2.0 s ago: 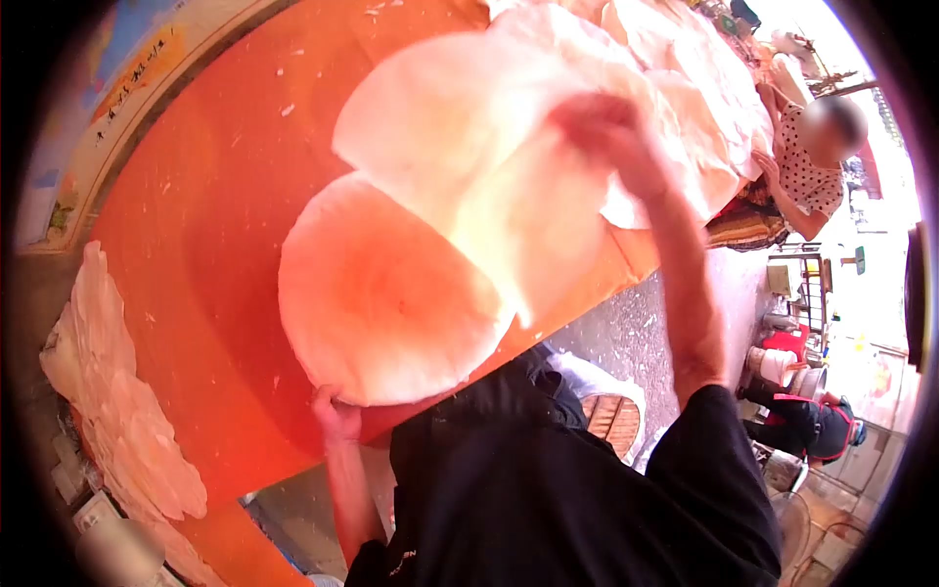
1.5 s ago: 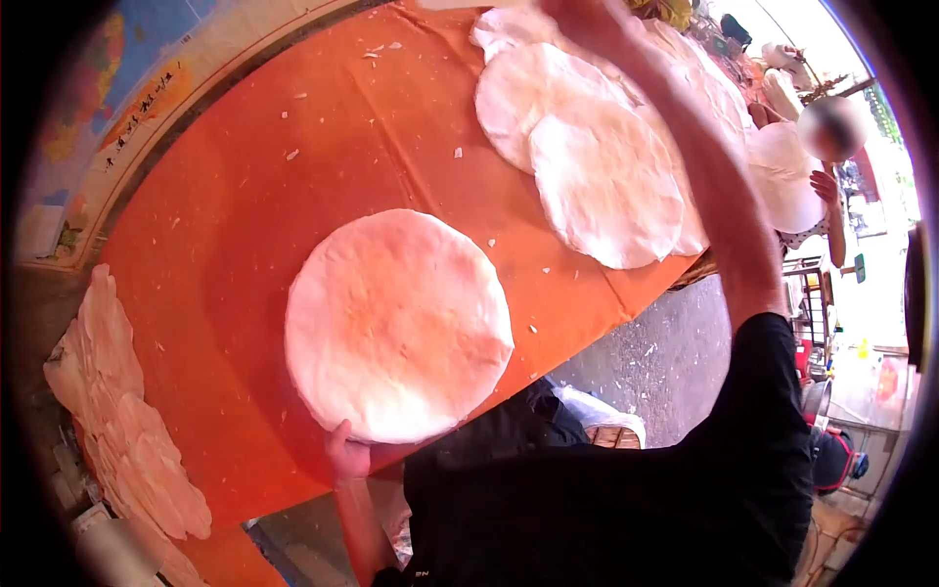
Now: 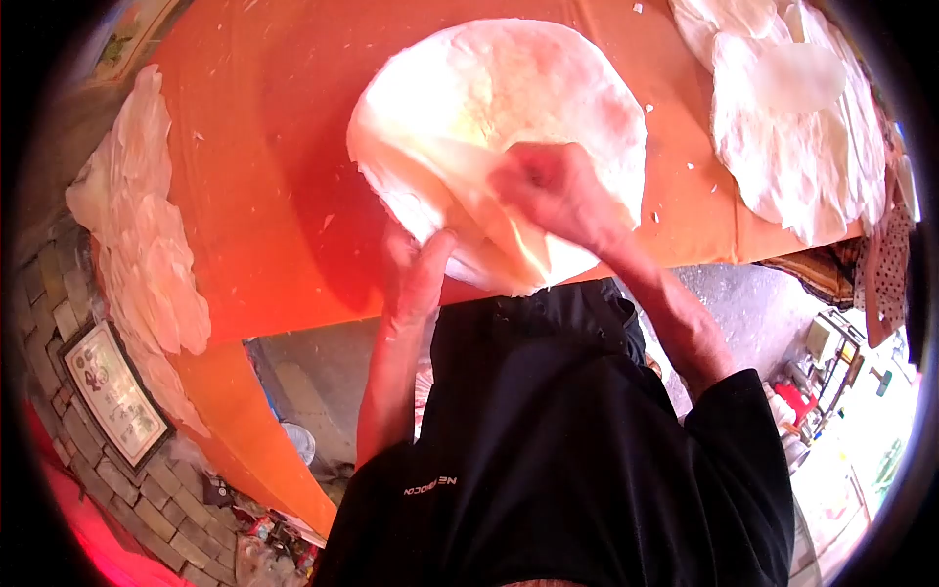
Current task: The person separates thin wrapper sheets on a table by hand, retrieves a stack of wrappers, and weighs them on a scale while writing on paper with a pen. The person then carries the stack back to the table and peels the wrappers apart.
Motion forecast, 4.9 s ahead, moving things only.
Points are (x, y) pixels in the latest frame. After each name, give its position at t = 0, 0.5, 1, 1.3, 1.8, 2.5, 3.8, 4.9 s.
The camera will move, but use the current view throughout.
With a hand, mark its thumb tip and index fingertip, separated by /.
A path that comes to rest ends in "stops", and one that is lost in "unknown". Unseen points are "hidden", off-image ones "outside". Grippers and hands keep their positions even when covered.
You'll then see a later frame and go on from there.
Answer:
stack of round wrappers: (499, 151) (534, 144) (517, 151) (523, 151) (542, 155) (579, 159) (556, 139) (496, 153)
thin round wrapper sheet: (477, 164) (516, 148) (724, 57) (868, 164) (755, 172) stops
thin round wrapper sheet: hidden hidden hidden hidden hidden hidden (533, 136) (494, 147)
left hand: (447, 234)/(437, 186) (410, 218)/(413, 194) (401, 239)/(402, 207) (404, 239)/(401, 202) (397, 233)/(391, 198) (414, 218)/(405, 181) (423, 229)/(411, 191) (429, 213)/(416, 185)
right hand: (502, 185)/(510, 188) (466, 212)/(479, 207) unknown

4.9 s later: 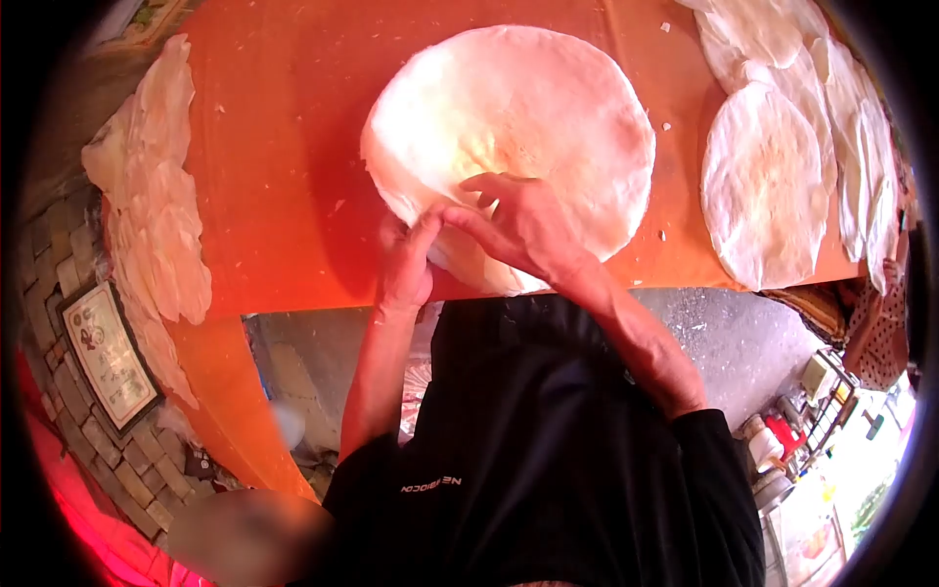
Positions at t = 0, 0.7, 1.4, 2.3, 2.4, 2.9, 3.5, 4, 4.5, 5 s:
stack of round wrappers: (509, 154) (502, 159) (490, 167) (486, 167) (484, 168) (482, 164) (527, 165) (527, 165) (527, 165) (505, 164)
thin round wrapper sheet: (509, 150) (502, 179) (727, 88) (727, 88) (727, 88) (727, 88) (727, 88) (727, 88) hidden hidden
thin round wrapper sheet: hidden hidden hidden (465, 178) (464, 175) (461, 173) (545, 137) (867, 173) (753, 153) (723, 159)
left hand: (438, 207)/(429, 179) (400, 237)/(394, 208) (390, 245)/(386, 215) (403, 236)/(396, 206) (402, 232)/(396, 202) (408, 230)/(412, 205) (399, 129)/(401, 112) unknown
right hand: (457, 220)/(475, 184) (574, 144)/(563, 138) (697, 112)/(692, 103) (480, 208)/(484, 195) (470, 228)/(477, 212) (474, 242)/(477, 225) (588, 200)/(612, 194) unknown

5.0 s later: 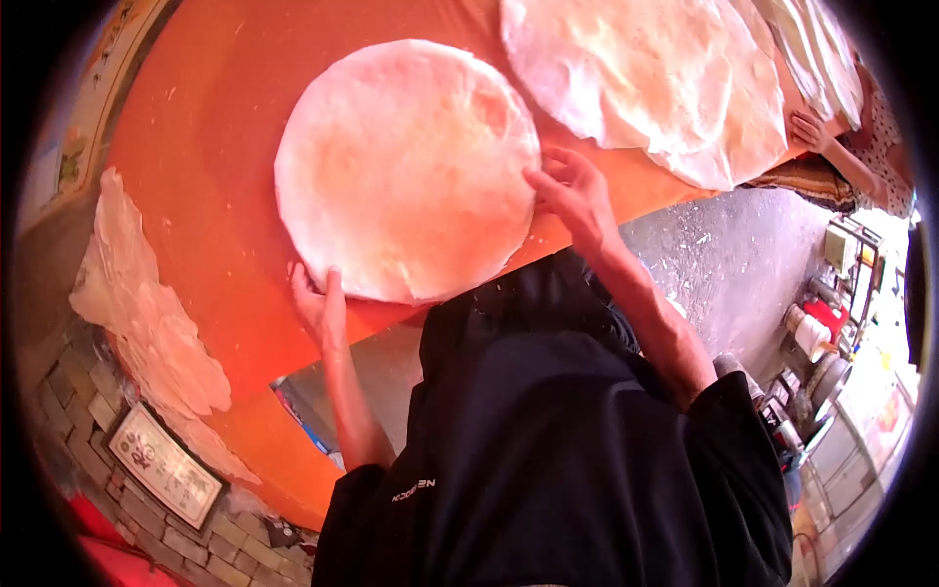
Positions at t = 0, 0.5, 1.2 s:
stack of round wrappers: (406, 172) (384, 186) (370, 181)
left hand: (330, 267)/(301, 259) (332, 278)/(328, 258) (350, 270)/(357, 226)
right hand: (529, 168)/(541, 157) (456, 195)/(464, 184) (390, 283)/(380, 225)

